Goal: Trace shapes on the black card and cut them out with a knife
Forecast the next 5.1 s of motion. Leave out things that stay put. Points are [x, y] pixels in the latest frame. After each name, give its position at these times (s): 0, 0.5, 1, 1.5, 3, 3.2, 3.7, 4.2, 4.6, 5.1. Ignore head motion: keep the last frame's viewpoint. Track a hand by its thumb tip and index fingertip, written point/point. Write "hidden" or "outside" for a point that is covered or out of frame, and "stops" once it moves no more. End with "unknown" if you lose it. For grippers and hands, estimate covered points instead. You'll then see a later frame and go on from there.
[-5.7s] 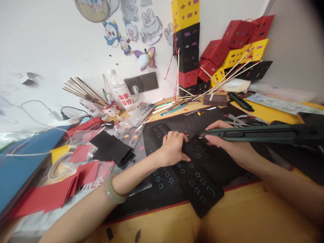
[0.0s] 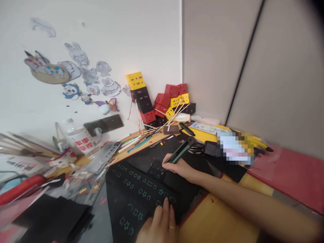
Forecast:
dark green utility knife: [181, 151] [184, 153] [177, 152] [178, 157] [181, 159] [180, 158] [178, 154] stops
left hand: [169, 218]/[171, 206] [176, 221]/[171, 211] [161, 195]/[162, 184] [162, 194]/[161, 185] [159, 192]/[160, 183] [159, 192]/[160, 183] [160, 193]/[161, 185] stops
right hand: [164, 166]/[165, 165] [162, 166]/[162, 164] [157, 167]/[157, 165] [157, 170]/[157, 168] [159, 173]/[158, 171] [159, 172]/[158, 171] [157, 167]/[157, 166] [158, 169]/[157, 168] [159, 170]/[159, 169] [160, 169]/[159, 168]

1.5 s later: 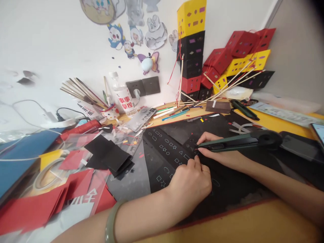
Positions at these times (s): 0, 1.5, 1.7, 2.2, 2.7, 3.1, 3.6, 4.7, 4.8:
dark green utility knife: [240, 142] [243, 144] [242, 143] [242, 137] [239, 140] [240, 140] [240, 139] [263, 126] [265, 126]
left hand: [202, 173]/[201, 165] [199, 171]/[200, 162] [199, 170]/[200, 162] [199, 172]/[200, 164] [199, 171]/[199, 165] [198, 171]/[198, 166] [198, 171]/[198, 165] [183, 158]/[181, 149] [181, 158]/[181, 146]
right hand: [200, 147]/[200, 146] [202, 152]/[201, 149] [202, 151]/[201, 149] [201, 145]/[201, 144] [201, 147]/[199, 146] [203, 148]/[203, 147] [204, 148]/[204, 147] [216, 130]/[218, 129] [218, 130]/[219, 128]

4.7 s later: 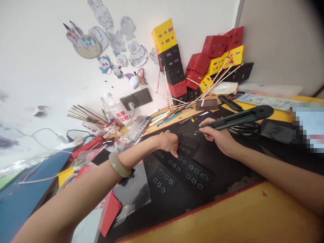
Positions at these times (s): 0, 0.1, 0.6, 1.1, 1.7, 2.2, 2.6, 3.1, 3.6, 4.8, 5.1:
black cross-shaped card with traced shapes: [175, 164] [175, 163] [174, 164] [174, 163] [174, 163] [180, 156] [180, 164] [176, 173] [176, 174] stops
dark green utility knife: [236, 119] [237, 119] [235, 119] [235, 118] [231, 119] [233, 115] [297, 83] [187, 124] [187, 128] [188, 132] [190, 132]
left hand: [176, 158]/[174, 151] [175, 159]/[175, 148] [168, 161]/[173, 145] [168, 160]/[168, 148] [168, 160]/[171, 144] [170, 152]/[170, 143] [180, 154]/[176, 159] [166, 164]/[169, 158] [166, 166]/[171, 158] [168, 165]/[170, 154] [168, 164]/[170, 153]
right hand: [199, 129]/[201, 128] [201, 128]/[202, 127] [202, 128]/[203, 126] [203, 127]/[204, 126] [201, 129]/[202, 127] [201, 126]/[202, 124] [220, 101]/[223, 99] [170, 142]/[169, 140] [170, 144]/[168, 143] [171, 146]/[170, 145] [172, 146]/[171, 145]

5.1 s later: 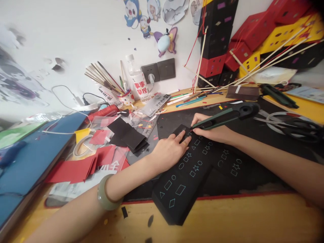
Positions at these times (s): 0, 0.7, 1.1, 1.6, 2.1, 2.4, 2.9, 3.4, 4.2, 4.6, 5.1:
dark green utility knife: [225, 117] [224, 113] [225, 113] [227, 113] [226, 120] [225, 121] [227, 133] [228, 127] [236, 105] [239, 104] [242, 104]
left hand: [188, 147]/[190, 137] [187, 147]/[190, 137] [188, 147]/[190, 137] [184, 140]/[186, 139] [182, 135]/[188, 136] [181, 135]/[187, 136] [177, 135]/[188, 137] [178, 135]/[187, 137] [188, 133]/[189, 133] [188, 132]/[189, 133] [178, 105]/[177, 104]
right hand: [195, 130]/[195, 128] [196, 129]/[196, 128] [195, 128]/[195, 127] [195, 126]/[196, 124] [193, 131]/[192, 129] [192, 131]/[191, 129] [192, 135]/[192, 131] [195, 134]/[194, 132] [200, 115]/[203, 112] [202, 113]/[204, 111] [210, 107]/[214, 108]

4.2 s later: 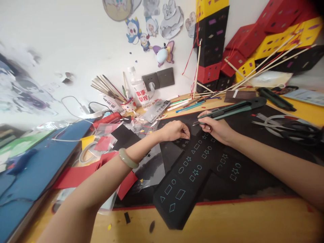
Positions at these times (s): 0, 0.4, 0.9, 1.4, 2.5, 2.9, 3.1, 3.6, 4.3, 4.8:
black cross-shaped card with traced shapes: [194, 163] [194, 164] [194, 164] [199, 166] [206, 159] [203, 160] [203, 161] [208, 153] [202, 155] [191, 135]
dark green utility knife: [231, 111] [234, 110] [237, 109] [269, 98] [301, 87] [290, 87] [268, 94] [270, 115] [282, 111] [311, 111]
left hand: [188, 138]/[188, 138] [188, 136]/[189, 137] [177, 111]/[176, 110] [187, 133]/[178, 129] [198, 131]/[194, 130] [185, 129]/[189, 124] [191, 139]/[192, 128] [234, 205]/[226, 161] [181, 188]/[183, 155] [186, 156]/[193, 146]
right hand: [198, 120]/[200, 118] [200, 118]/[202, 116] [207, 113]/[210, 113] [224, 99]/[231, 98] [246, 85]/[252, 90] [232, 93]/[237, 94] [215, 108]/[217, 108] [221, 125]/[222, 124] [227, 123]/[229, 122] [235, 124]/[235, 123]

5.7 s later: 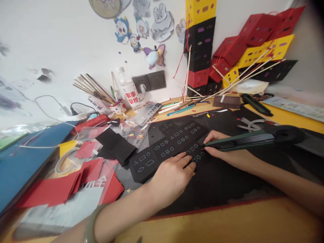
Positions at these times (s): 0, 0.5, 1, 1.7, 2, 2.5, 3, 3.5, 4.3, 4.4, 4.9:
dark green utility knife: [253, 139] [255, 141] [253, 141] [252, 143] [253, 145] [253, 142] [258, 139] [259, 147] [257, 159] [258, 158] [254, 154]
left hand: [195, 172]/[196, 166] [197, 170]/[196, 164] [197, 170]/[197, 163] [197, 170]/[201, 159] [197, 170]/[202, 158] [197, 170]/[202, 158] [198, 168]/[201, 157] stops

